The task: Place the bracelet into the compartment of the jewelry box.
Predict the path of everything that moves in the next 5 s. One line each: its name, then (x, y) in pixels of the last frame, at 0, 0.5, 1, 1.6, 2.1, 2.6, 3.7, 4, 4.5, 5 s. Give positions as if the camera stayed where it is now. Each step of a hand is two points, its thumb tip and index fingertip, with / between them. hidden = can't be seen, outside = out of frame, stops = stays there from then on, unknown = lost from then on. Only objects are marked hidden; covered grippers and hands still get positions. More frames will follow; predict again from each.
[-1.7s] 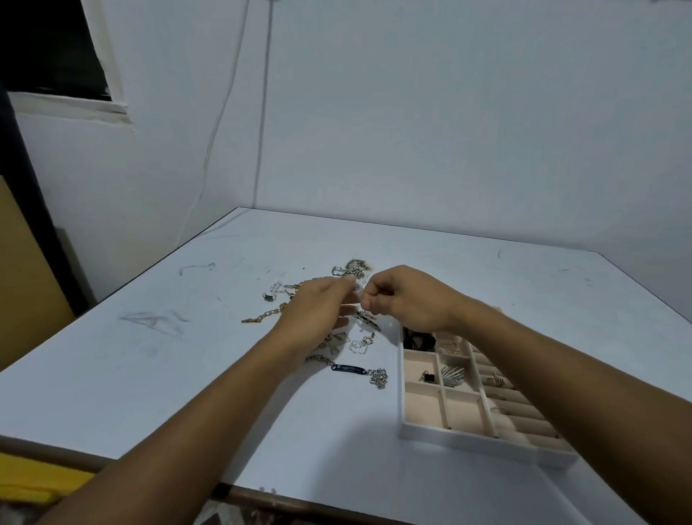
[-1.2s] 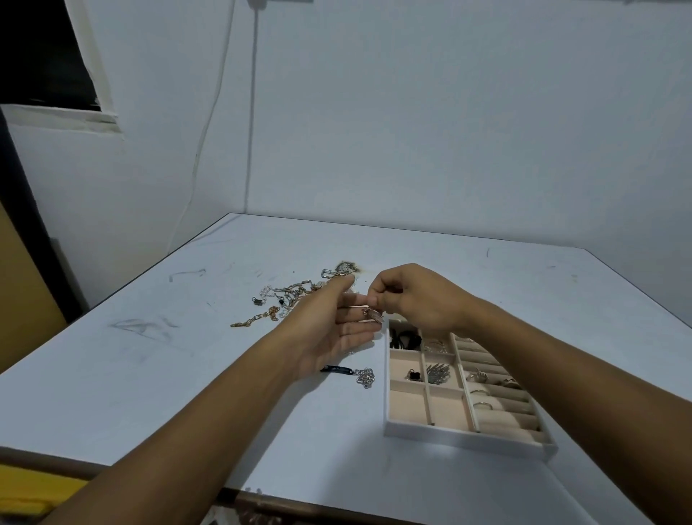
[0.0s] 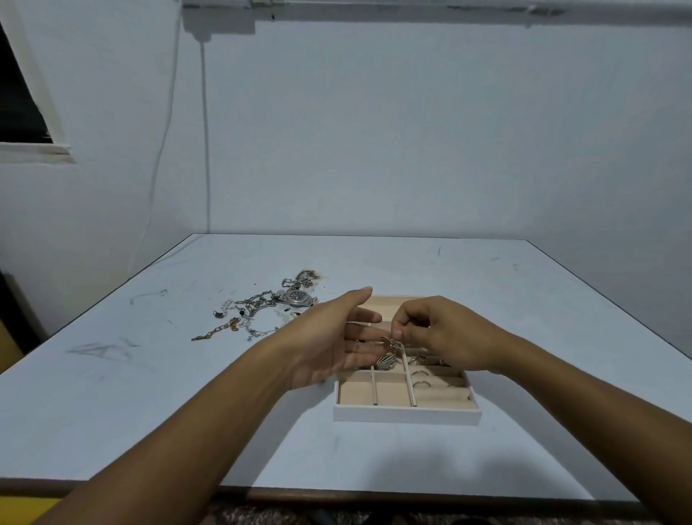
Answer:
small gold ring-shaped piece: (394, 344) hidden hidden hidden (382, 336) stops
silver chain bracelet with black plate: (293, 369) (293, 369) (293, 369) (287, 345) (287, 280) (301, 285) (301, 321) (307, 328) (335, 353) (341, 369)
left hand: (373, 294)/(382, 324) (319, 301)/(328, 308) (243, 321)/(253, 322) (261, 311)/(271, 317) (278, 302)/(307, 320) (296, 303)/(321, 324) (269, 283)/(291, 282) (286, 283)/(308, 284) (337, 302)/(352, 308) (338, 310)/(355, 316)
right hand: (394, 328)/(396, 340) (383, 334)/(384, 336) (302, 356)/(303, 342) (296, 346)/(303, 345) (298, 283)/(300, 296) (303, 269)/(313, 281) (346, 318)/(340, 327) (339, 301)/(325, 307) (330, 320)/(329, 323) (333, 339)/(339, 331)

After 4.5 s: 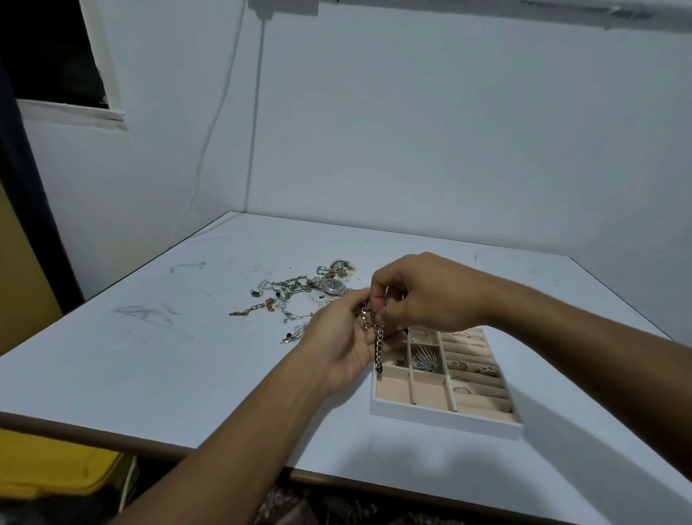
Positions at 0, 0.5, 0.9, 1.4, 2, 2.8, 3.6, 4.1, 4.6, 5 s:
silver chain bracelet with black plate: (377, 346) (382, 363) (391, 388) stops
gold link bracelet: (254, 307) (254, 307) (254, 307) (254, 307) hidden hidden (296, 284) (368, 270) (389, 285) (373, 318)
left hand: (382, 296)/(398, 303) (383, 304)/(402, 312) (373, 303)/(404, 318) (314, 307)/(339, 320) (227, 307)/(239, 316) (234, 347)/(245, 334) (268, 270)/(292, 282) (364, 288)/(383, 296) (383, 293)/(405, 296) (370, 294)/(385, 293)
right hand: (378, 313)/(377, 315) (378, 332)/(386, 325) (388, 333)/(389, 329) (373, 331)/(377, 330) (250, 318)/(240, 299) (256, 301)/(247, 308) (297, 238)/(288, 244) (363, 205)/(353, 213) (421, 232)/(410, 238) (422, 316)/(405, 317)

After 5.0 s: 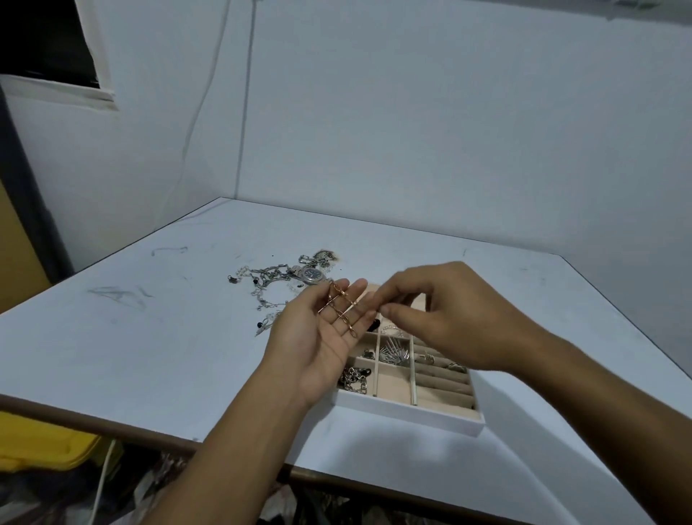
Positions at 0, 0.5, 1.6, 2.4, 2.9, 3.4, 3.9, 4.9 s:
gold link bracelet: (339, 308) (359, 345) (365, 384) stops
dangling heart earring with black bead: (261, 325) (261, 325) hidden (270, 313) (283, 269) (289, 279) (315, 287) (391, 336)
left hand: (337, 284)/(351, 283) (357, 312)/(376, 308) (271, 299)/(282, 298) (216, 278)/(229, 276) (258, 259)/(273, 259) (281, 261)/(309, 269) (304, 266)/(335, 282) (385, 300)/(410, 340)
right hand: (383, 308)/(366, 309) (369, 346)/(357, 342) (332, 321)/(326, 308) (276, 304)/(276, 308) (286, 259)/(287, 263) (298, 249)/(296, 255) (323, 259)/(322, 264) (408, 316)/(410, 323)

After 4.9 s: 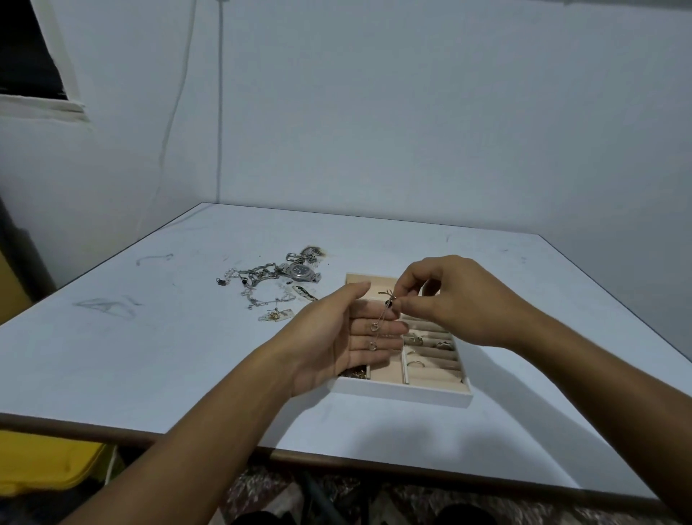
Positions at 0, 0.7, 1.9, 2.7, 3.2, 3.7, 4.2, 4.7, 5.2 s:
dangling heart earring with black bead: (379, 320) (392, 333) (387, 372) stops
small gold charm earring: (274, 315) (274, 315) (274, 315) (282, 301) (292, 291) (316, 296) (360, 304) (388, 332) (388, 340)
left hand: (371, 287)/(398, 323) (376, 301)/(392, 334) (243, 302)/(257, 301) (262, 278)/(269, 275) (265, 259)/(287, 272) (299, 262)/(324, 278) (345, 265)/(370, 285) (377, 287)/(402, 317) (379, 298)/(395, 332)
right hand: (394, 300)/(395, 306) (395, 325)/(398, 327) (280, 311)/(280, 303) (281, 286)/(276, 290) (290, 279)/(285, 276) (314, 282)/(308, 279) (356, 291)/(353, 287) (390, 318)/(389, 313) (401, 335)/(399, 332)

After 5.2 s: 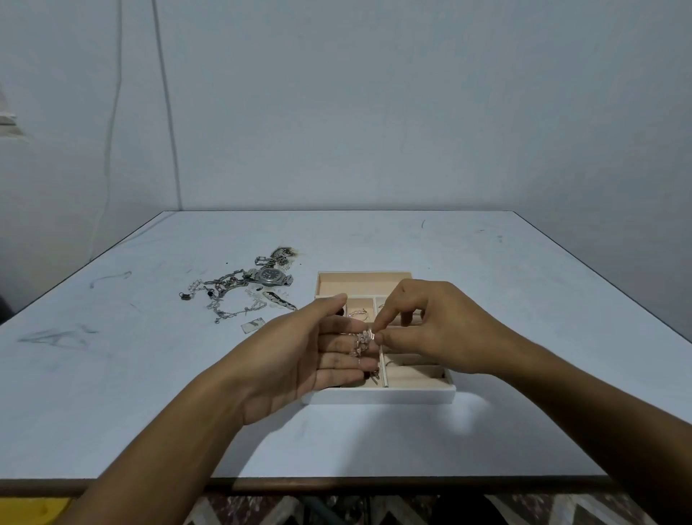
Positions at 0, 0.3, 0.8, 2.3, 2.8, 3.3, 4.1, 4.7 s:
small gold charm earring: (363, 342) (376, 380) stops
open heart pendant: hidden hidden hidden (237, 315) (223, 269) (243, 271) (333, 311) (357, 363)
left hand: (347, 300)/(369, 333) (339, 299)/(360, 332) (221, 293)/(242, 316) (211, 305)/(218, 301) (193, 254)/(233, 267) (203, 248)/(251, 258) (305, 270)/(343, 300) (354, 294)/(372, 335)
right hand: (375, 336)/(372, 334) (377, 334)/(375, 334) (284, 312)/(278, 310) (234, 298)/(242, 305) (207, 249)/(213, 257) (242, 247)/(244, 257) (336, 290)/(340, 297) (374, 341)/(377, 344)

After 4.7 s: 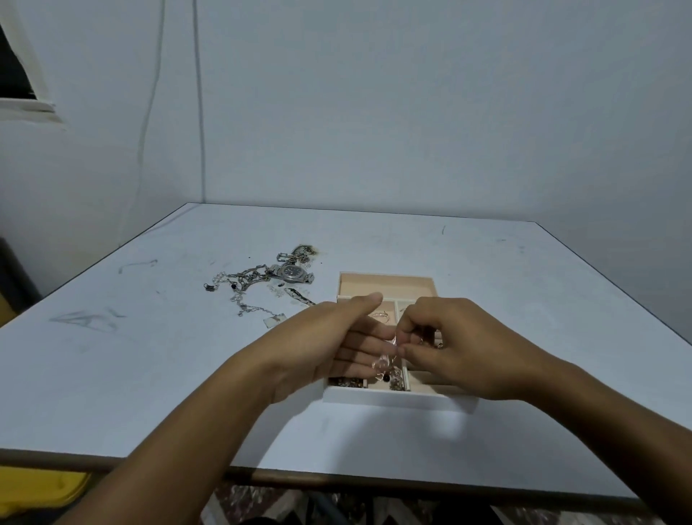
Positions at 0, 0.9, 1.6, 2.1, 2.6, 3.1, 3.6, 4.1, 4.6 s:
thin silver chain bracelet: (248, 308) (248, 308) (247, 307) (238, 302) (249, 300) (266, 254) (292, 246) (297, 234) (306, 311)
left hand: (383, 297)/(397, 338) (222, 308)/(232, 310) (236, 306)/(245, 305) (234, 281)/(245, 278) (230, 266)/(242, 267) (247, 252)/(278, 261) (278, 251)/(311, 266) (307, 268)/(324, 268) (285, 276)/(303, 269)
right hand: (399, 344)/(402, 348) (273, 314)/(276, 305) (275, 314)/(283, 320) (265, 272)/(267, 273) (300, 253)/(298, 263) (268, 192)/(270, 210) (297, 149)/(294, 164) (303, 124)/(296, 143) (316, 210)/(309, 225)

